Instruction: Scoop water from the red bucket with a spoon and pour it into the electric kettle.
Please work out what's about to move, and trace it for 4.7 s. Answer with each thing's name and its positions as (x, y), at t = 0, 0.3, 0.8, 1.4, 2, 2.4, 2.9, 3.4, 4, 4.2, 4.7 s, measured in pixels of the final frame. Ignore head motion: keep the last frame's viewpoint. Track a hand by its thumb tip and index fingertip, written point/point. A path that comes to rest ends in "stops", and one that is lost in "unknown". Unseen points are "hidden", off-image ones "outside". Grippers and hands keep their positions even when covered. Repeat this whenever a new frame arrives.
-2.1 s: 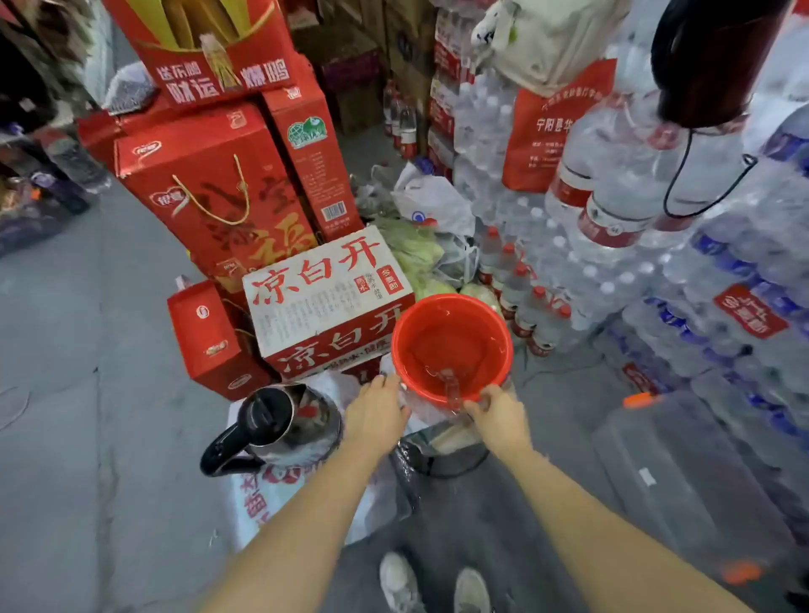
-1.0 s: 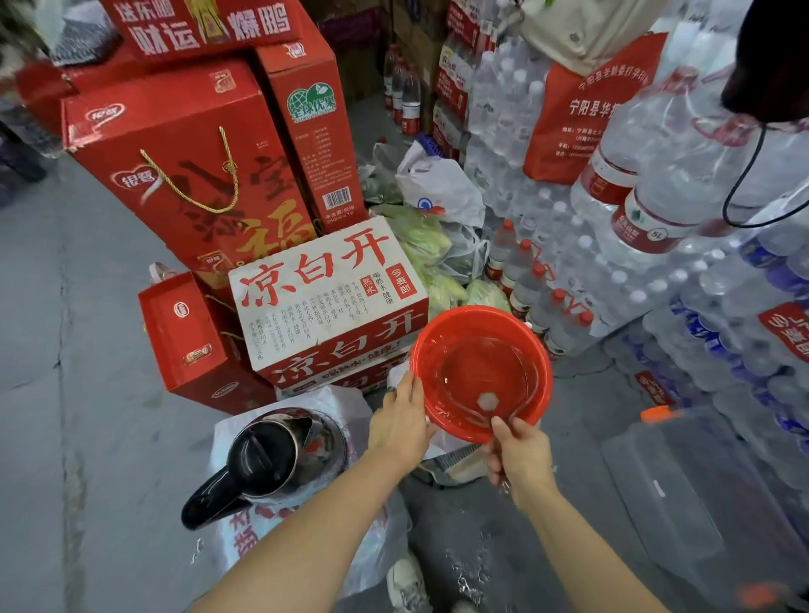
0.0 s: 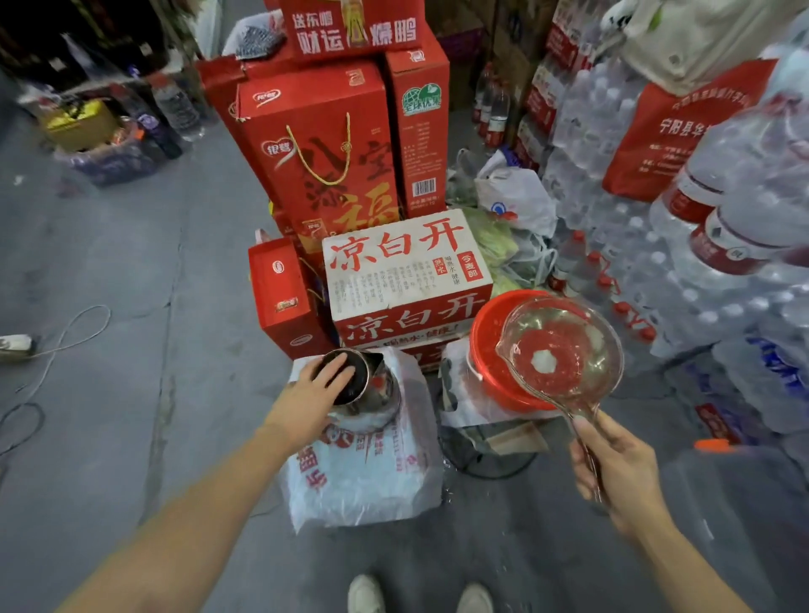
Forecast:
clear plastic water ladle: (560, 356) (529, 370) (432, 382) (394, 366) (397, 356) (385, 350) (363, 349) (349, 357) (549, 339) (540, 341) (534, 347)
steel electric kettle with black lid and handle: (360, 386) (361, 386) (353, 391) (348, 390) (346, 391) (345, 390) (344, 389) (344, 392) (355, 390) stops
left hand: (323, 412)/(346, 366) (314, 409)/(327, 373) (329, 407)/(307, 348) (297, 412)/(275, 359) (299, 411)/(272, 354) (292, 416)/(264, 357) (289, 414)/(264, 358) (293, 414)/(265, 358) (291, 419)/(261, 365) (292, 419)/(263, 366) (302, 415)/(279, 358)
right hand: (573, 420)/(565, 409) (544, 444)/(536, 421) (441, 458)/(439, 435) (401, 428)/(408, 398) (404, 418)/(414, 397) (393, 412)/(417, 376) (378, 414)/(395, 370) (398, 451)/(386, 393) (561, 378)/(570, 337) (554, 376)/(559, 338) (552, 393)/(573, 372)

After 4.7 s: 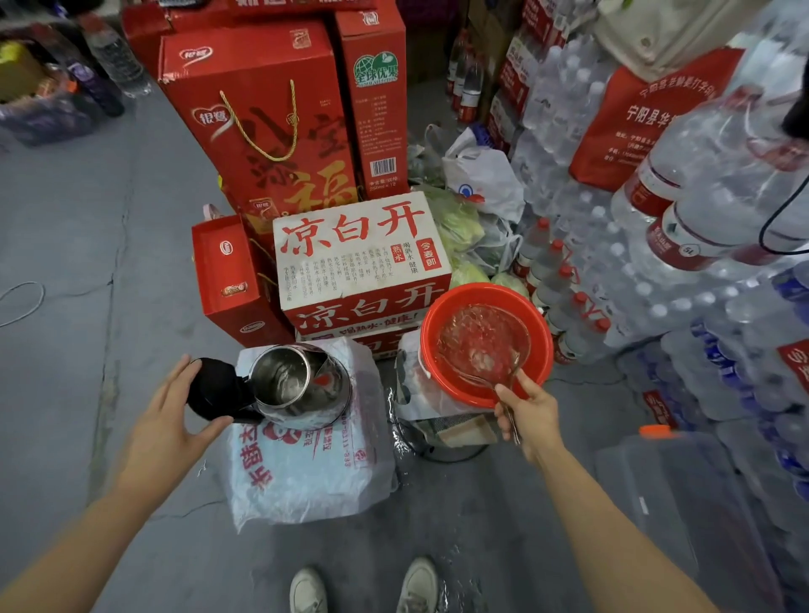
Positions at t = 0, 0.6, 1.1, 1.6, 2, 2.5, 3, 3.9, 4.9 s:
clear plastic water ladle: (484, 345) (455, 350) (334, 371) (317, 365) (305, 355) (302, 344) (281, 340) (502, 355) (490, 348)
steel electric kettle with black lid and handle: (301, 386) (290, 391) (261, 402) (245, 404) (245, 401) (249, 399) (255, 400) (293, 393) (296, 391)
left hand: (231, 421)/(203, 360) (230, 428)/(204, 363) (217, 426)/(197, 362) (206, 423)/(186, 365) (209, 424)/(191, 366) (213, 421)/(196, 364) (213, 425)/(196, 365) (217, 426)/(198, 368) (221, 424)/(199, 364)
right hand: (498, 394)/(522, 371) (466, 416)/(506, 375) (345, 444)/(388, 391) (332, 432)/(365, 383) (335, 417)/(338, 375) (325, 411)/(337, 358) (343, 451)/(311, 381) (529, 399)/(521, 343) (508, 396)/(527, 369)

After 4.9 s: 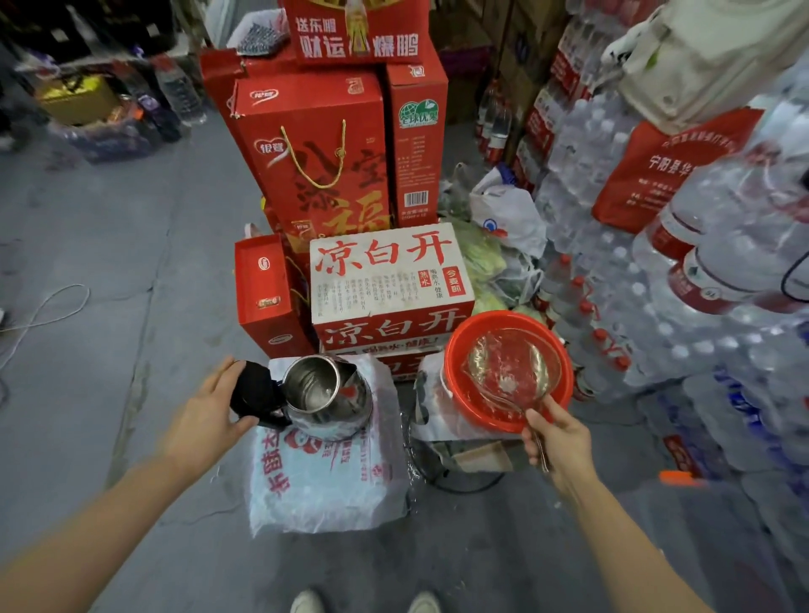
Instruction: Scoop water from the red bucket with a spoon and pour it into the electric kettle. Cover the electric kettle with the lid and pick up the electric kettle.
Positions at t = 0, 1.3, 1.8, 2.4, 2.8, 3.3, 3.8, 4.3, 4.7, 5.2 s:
clear plastic water ladle: (512, 372) (378, 356) (380, 349) (372, 339) (365, 337) (381, 349) (502, 372) (501, 389) stops
steel electric kettle with black lid and handle: (326, 397) (290, 402) (287, 401) (287, 401) (284, 404) (287, 403) (308, 402) (316, 400) (316, 397) (310, 386)
left hand: (257, 422)/(242, 364) (252, 419)/(242, 360) (253, 418)/(242, 359) (251, 417)/(242, 359) (251, 417)/(243, 357) (255, 415)/(246, 356) (254, 421)/(243, 363) (265, 419)/(251, 358) (322, 399)/(315, 344) (293, 406)/(309, 354)
right hand: (528, 418)/(547, 395) (361, 425)/(392, 376) (368, 414)/(392, 369) (363, 409)/(380, 358) (354, 419)/(363, 364) (355, 420)/(392, 387) (477, 429)/(506, 413) (490, 437)/(509, 420) (391, 441)/(401, 415) (312, 382)/(350, 367)

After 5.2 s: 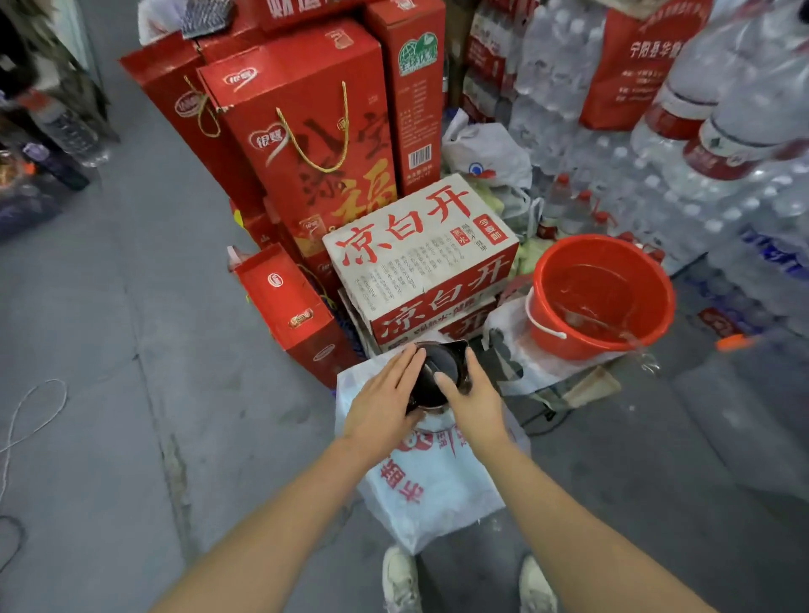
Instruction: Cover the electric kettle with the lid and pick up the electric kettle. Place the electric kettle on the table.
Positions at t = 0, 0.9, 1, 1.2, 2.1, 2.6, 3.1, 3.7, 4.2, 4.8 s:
steel electric kettle with black lid and handle: (434, 378) (432, 383) (431, 382) (435, 377) (760, 479) hidden hidden hidden hidden hidden
left hand: (422, 406)/(419, 346) (413, 420)/(393, 388) (412, 420)/(391, 385) (422, 410)/(403, 377) (782, 507)/(739, 385) unknown
right hand: (439, 373)/(463, 344) (469, 376)/(469, 354) (469, 371)/(463, 349) (475, 366)/(460, 345) outside/(802, 417) unknown

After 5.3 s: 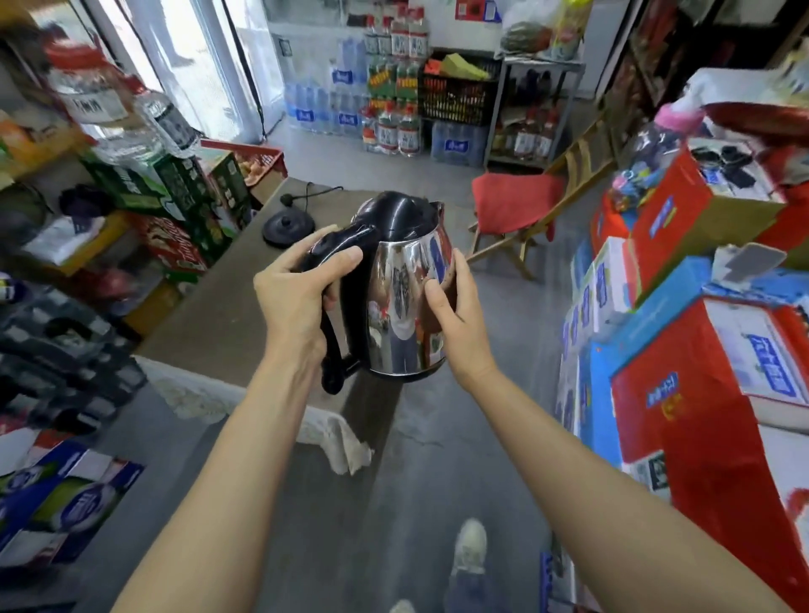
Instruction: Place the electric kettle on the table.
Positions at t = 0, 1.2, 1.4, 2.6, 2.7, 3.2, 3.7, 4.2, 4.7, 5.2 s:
steel electric kettle with black lid and handle: (401, 287) (301, 150) (294, 156) (276, 172) stops
left hand: (360, 252)/(338, 230) (281, 135)/(259, 131) (276, 145)/(255, 139) (257, 163)/(238, 155) (252, 167)/(239, 158) (219, 175)/(238, 182) (216, 179)/(241, 183) (213, 176)/(237, 183) (217, 177)/(240, 193) (216, 182)/(238, 179)
right hand: (424, 274)/(448, 245) (309, 147)/(309, 139) (300, 150)/(295, 146) (288, 157)/(282, 158) (281, 150)/(277, 161) (285, 157)/(279, 167) (282, 154)/(278, 172) (277, 154)/(277, 177) (287, 164)/(284, 177) (283, 157)/(277, 167)

